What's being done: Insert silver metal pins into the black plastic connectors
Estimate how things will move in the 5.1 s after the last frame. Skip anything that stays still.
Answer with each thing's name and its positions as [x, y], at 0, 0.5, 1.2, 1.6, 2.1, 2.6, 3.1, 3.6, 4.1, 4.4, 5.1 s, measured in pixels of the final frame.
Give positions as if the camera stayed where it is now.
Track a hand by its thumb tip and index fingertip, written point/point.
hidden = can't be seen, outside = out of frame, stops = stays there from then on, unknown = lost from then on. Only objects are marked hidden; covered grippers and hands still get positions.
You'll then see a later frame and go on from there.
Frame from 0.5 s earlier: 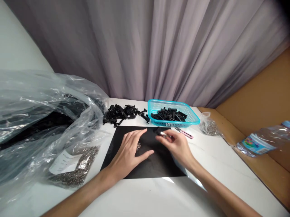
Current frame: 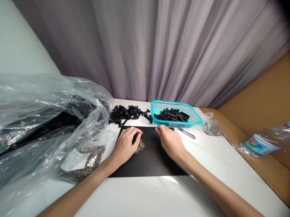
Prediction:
black plastic connector: [151, 119] [150, 119] [141, 131] [142, 127] [141, 132] [143, 130] [145, 132] [144, 130] [144, 131] stops
thin metal pick tool: hidden hidden [149, 152] [148, 161] [147, 161] [146, 161] [145, 160] [152, 159] [162, 151] stops
left hand: [139, 134]/[142, 136] [136, 133]/[139, 134] [141, 129]/[140, 131] [141, 128]/[141, 124] [140, 127]/[140, 126] [143, 130]/[145, 128] [144, 130]/[145, 130] [144, 130]/[143, 130] [144, 131]/[143, 123] [147, 134]/[147, 124] [148, 134]/[147, 128]
right hand: [158, 130]/[157, 131] [153, 126]/[147, 119] [146, 144]/[141, 139] [141, 160]/[134, 152] [132, 163]/[130, 148] [136, 157]/[132, 146] [140, 152]/[134, 148] [144, 147]/[140, 147] [153, 141]/[150, 141] [157, 141]/[154, 140] [157, 143]/[152, 143]

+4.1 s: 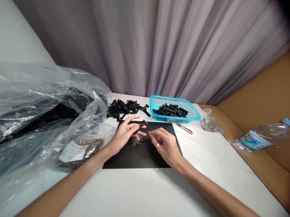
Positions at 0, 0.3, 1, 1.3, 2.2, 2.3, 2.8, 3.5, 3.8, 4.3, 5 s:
black plastic connector: [141, 125] [142, 127] [143, 126] [141, 125] [142, 125] [143, 129] [143, 133] [145, 134] stops
thin metal pick tool: [159, 144] [161, 142] [160, 144] [160, 144] [160, 144] [162, 144] [164, 141] [165, 141] [163, 143] stops
left hand: [142, 124]/[140, 117] [145, 127]/[145, 118] [146, 128]/[145, 122] [146, 129]/[144, 118] [148, 134]/[141, 121] [148, 138]/[141, 123] [147, 141]/[143, 125] [148, 141]/[147, 125] [149, 141]/[147, 125] [149, 141]/[150, 123] [147, 141]/[150, 126]
right hand: [151, 134]/[147, 135] [154, 135]/[152, 134] [154, 136]/[149, 137] [153, 138]/[148, 137] [153, 138]/[149, 138] [153, 138]/[150, 138] [154, 137]/[152, 136] [153, 137]/[151, 137] [155, 138]/[151, 139] [155, 137]/[150, 138] [151, 142]/[150, 142]

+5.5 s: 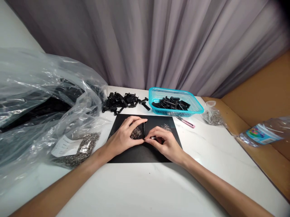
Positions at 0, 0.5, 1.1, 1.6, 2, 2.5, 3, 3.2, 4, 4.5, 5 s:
thin metal pick tool: [155, 138] [155, 138] [156, 134] [157, 131] [159, 131] [152, 134] [151, 134] [151, 135] [181, 126] [172, 128] [165, 129]
left hand: [143, 136]/[147, 122] [144, 137]/[149, 123] [146, 138]/[151, 125] [146, 137]/[147, 120] [147, 137]/[145, 116] [148, 140]/[147, 124] [147, 137]/[146, 122] [148, 136]/[145, 121] [149, 138]/[146, 122] [150, 141]/[146, 124] [149, 141]/[147, 124]
right hand: [147, 140]/[145, 141] [148, 141]/[146, 143] [145, 142]/[148, 142] [155, 133]/[150, 128] [155, 131]/[157, 133] [160, 127]/[157, 132] [159, 129]/[153, 133] [158, 130]/[152, 134] [181, 112]/[178, 124] [164, 128]/[163, 125] [164, 128]/[164, 130]

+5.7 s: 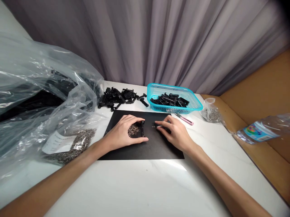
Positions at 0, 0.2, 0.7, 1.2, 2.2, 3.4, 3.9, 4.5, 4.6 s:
black plastic connector: [142, 129] [142, 129] [143, 133] [144, 132] [145, 132] [147, 135] stops
left hand: [147, 140]/[145, 122] [147, 140]/[145, 122] [146, 144]/[148, 124] [147, 144]/[148, 124] [150, 144]/[150, 121] [153, 149]/[150, 129] stops
right hand: [159, 127]/[156, 123] [155, 133]/[151, 126] [161, 127]/[159, 128] [157, 127]/[153, 126] [159, 125]/[153, 123] [153, 127]/[152, 126] [151, 127]/[151, 127] [150, 128]/[149, 129] [151, 128]/[150, 130]

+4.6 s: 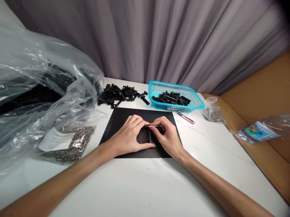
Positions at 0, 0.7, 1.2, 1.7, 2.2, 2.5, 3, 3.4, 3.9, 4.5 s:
thin metal pick tool: [156, 125] [154, 128] [152, 129] [156, 127] [155, 126] [154, 126] [149, 128] stops

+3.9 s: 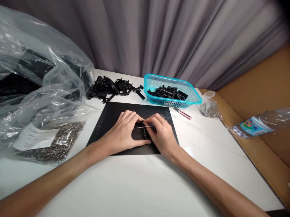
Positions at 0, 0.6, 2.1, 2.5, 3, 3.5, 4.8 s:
thin metal pick tool: [145, 127] [144, 125] [143, 132] [143, 133] [143, 133] [165, 127] [149, 123]
right hand: [147, 123]/[144, 125] [149, 123]/[144, 124] [150, 127]/[142, 125] [150, 128]/[141, 125] [150, 128]/[141, 127] [163, 116]/[152, 120] [149, 119]/[146, 122]

